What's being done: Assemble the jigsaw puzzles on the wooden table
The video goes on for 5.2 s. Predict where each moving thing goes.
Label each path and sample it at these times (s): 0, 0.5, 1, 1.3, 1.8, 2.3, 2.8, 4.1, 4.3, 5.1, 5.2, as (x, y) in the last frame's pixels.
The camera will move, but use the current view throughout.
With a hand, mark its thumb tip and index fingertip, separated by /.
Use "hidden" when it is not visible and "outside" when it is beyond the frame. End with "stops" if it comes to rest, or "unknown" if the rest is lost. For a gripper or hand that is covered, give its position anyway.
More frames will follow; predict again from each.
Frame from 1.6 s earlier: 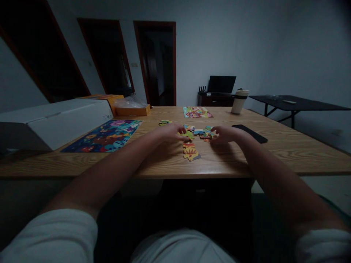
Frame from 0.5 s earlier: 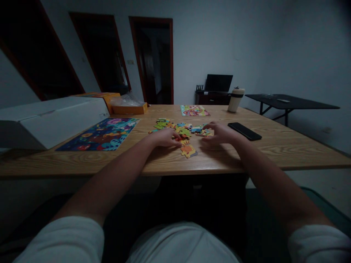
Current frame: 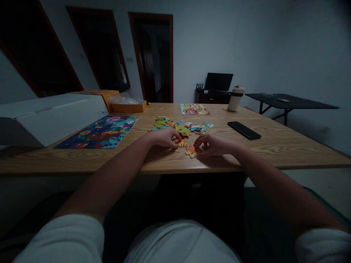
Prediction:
orange striped corner puzzle piece: (191, 151) (194, 147) (195, 148) (199, 150) stops
orange striped edge puzzle piece: (182, 143) (185, 148) (187, 148) (191, 148) (192, 151) stops
yellow and red puzzle piece: hidden hidden hidden (208, 135) (214, 136) (211, 135) (197, 142) (194, 145) (195, 142) (198, 146) (198, 146)
red lion face puzzle piece: hidden hidden hidden hidden hidden hidden hidden hidden (181, 132) (188, 140) (190, 143)
left hand: (177, 147)/(181, 143) (180, 152)/(186, 144) (186, 153)/(191, 150) (187, 153)/(190, 152) (189, 155)/(192, 152) (188, 155)/(192, 152) (190, 155)/(193, 152) (191, 149)/(192, 140) (183, 137)/(182, 131) (189, 139)/(188, 139) (192, 146)/(192, 144)
right hand: (198, 158)/(196, 151) (199, 152)/(195, 143) (197, 153)/(193, 147) (213, 136)/(213, 129) (211, 139)/(212, 131) (212, 136)/(219, 129) (202, 146)/(199, 144) (197, 149)/(195, 143) (198, 148)/(195, 141) (201, 149)/(197, 143) (201, 150)/(197, 144)

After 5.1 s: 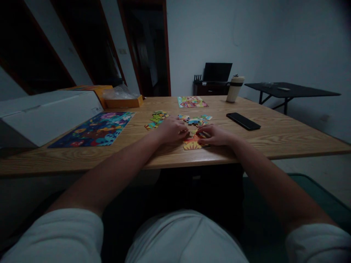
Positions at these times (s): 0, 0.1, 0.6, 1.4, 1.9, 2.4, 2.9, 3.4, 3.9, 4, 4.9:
orange striped edge puzzle piece: (188, 147) (188, 147) (188, 147) (190, 146) (196, 141) stops
yellow and red puzzle piece: (196, 139) (196, 139) (196, 139) (200, 137) (204, 133) stops
yellow puzzle piece: hidden hidden hidden hidden (164, 128) (175, 125) (176, 130) (176, 134) (175, 135) (179, 132) (179, 132)
left hand: (187, 132)/(186, 132) (190, 139)/(190, 137) (186, 139)/(191, 137) (189, 146)/(192, 139) (167, 122)/(167, 118) (178, 128)/(179, 125) (178, 128)/(175, 129) (181, 138)/(180, 135) (180, 138)/(180, 135) (174, 132)/(174, 128) (163, 126)/(160, 118)
right hand: (199, 142)/(195, 136) (199, 143)/(195, 137) (199, 143)/(195, 137) (201, 132)/(198, 127) (195, 123)/(194, 119) (195, 122)/(195, 115) (191, 138)/(190, 130) (192, 138)/(190, 130) (191, 138)/(190, 130) (192, 137)/(191, 131) (199, 126)/(200, 125)

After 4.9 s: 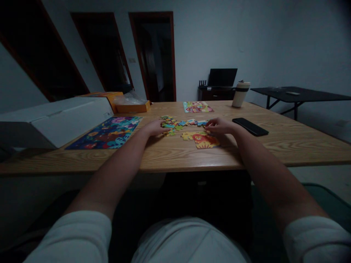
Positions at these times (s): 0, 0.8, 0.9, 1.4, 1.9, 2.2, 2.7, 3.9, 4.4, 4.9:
green and blue puzzle piece: (206, 125) (209, 125) (207, 126) (213, 123) (216, 122) hidden hidden (220, 121) stops
orange tiger puzzle piece: hidden hidden hidden hidden hidden hidden hidden (179, 136) (169, 138) (169, 138)
left hand: (169, 130)/(167, 123) (168, 128)/(169, 117) (169, 128)/(169, 118) (170, 133)/(168, 127) (161, 133)/(163, 126) (156, 134)/(161, 128) (154, 131)/(157, 123) (174, 136)/(178, 129) (163, 134)/(164, 133) (158, 131)/(159, 124)
right hand: (205, 131)/(206, 129) (210, 128)/(211, 123) (208, 130)/(208, 126) (209, 127)/(211, 125) (211, 125)/(214, 122) (203, 122)/(200, 118) (204, 123)/(205, 123) (187, 134)/(179, 127) (195, 134)/(191, 134) (208, 127)/(208, 125)

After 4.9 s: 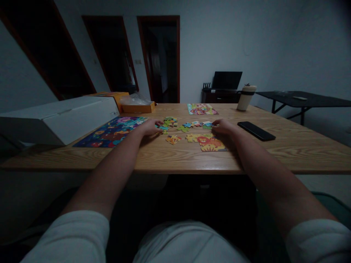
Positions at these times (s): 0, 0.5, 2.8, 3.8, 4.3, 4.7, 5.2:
green leafy puzzle piece: (170, 120) (170, 120) (173, 120) (160, 114) (153, 122) hidden hidden
left hand: (162, 131)/(164, 125) (164, 134)/(165, 125) (178, 125)/(175, 122) (157, 114)/(159, 115) (150, 122)/(152, 122) (162, 136)/(162, 130) (161, 139)/(163, 134)
right hand: (213, 129)/(212, 128) (208, 129)/(210, 126) (206, 129)/(206, 128) (187, 140)/(186, 135) (187, 147)/(187, 138) (195, 134)/(192, 129) (194, 141)/(193, 136)

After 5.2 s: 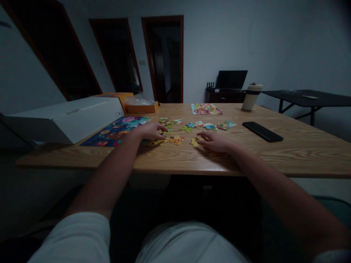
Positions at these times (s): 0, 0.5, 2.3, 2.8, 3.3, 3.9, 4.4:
blue and yellow puzzle piece: hidden hidden hidden (153, 140) (150, 143) (158, 130) (189, 128)
left hand: (164, 139)/(167, 134) (170, 136)/(172, 132) (179, 137)/(176, 136) (164, 128)/(163, 127) (156, 144)/(154, 137) (164, 136)/(162, 135) (185, 134)/(186, 129)
right hand: (197, 141)/(196, 136) (200, 142)/(198, 137) (210, 124)/(211, 121) (203, 134)/(203, 125) (205, 141)/(204, 127) (206, 140)/(205, 128) (194, 131)/(191, 126)

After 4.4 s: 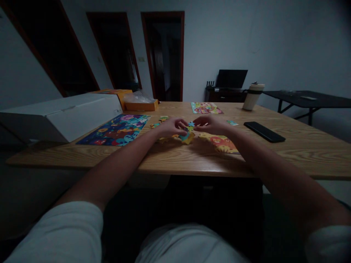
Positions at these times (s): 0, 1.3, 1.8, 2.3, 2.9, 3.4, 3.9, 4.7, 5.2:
blue and yellow puzzle piece: (190, 126) (189, 129) (190, 135) (193, 140) (192, 143) (190, 143) (188, 144) (184, 147) (185, 147)
left hand: (187, 133)/(187, 127) (178, 146)/(180, 142) (176, 144)/(175, 140) (181, 145)/(186, 140) (180, 147)/(187, 144) (179, 147)/(183, 137) (178, 139)/(179, 139) (177, 140)/(181, 139) (180, 143)/(185, 136)
right hand: (195, 130)/(192, 125) (193, 132)/(192, 131) (194, 135)/(194, 134) (196, 138)/(199, 139) (190, 138)/(196, 136) (191, 148)/(190, 138) (187, 141)/(187, 136) (183, 145)/(180, 144) (186, 135)/(185, 133)

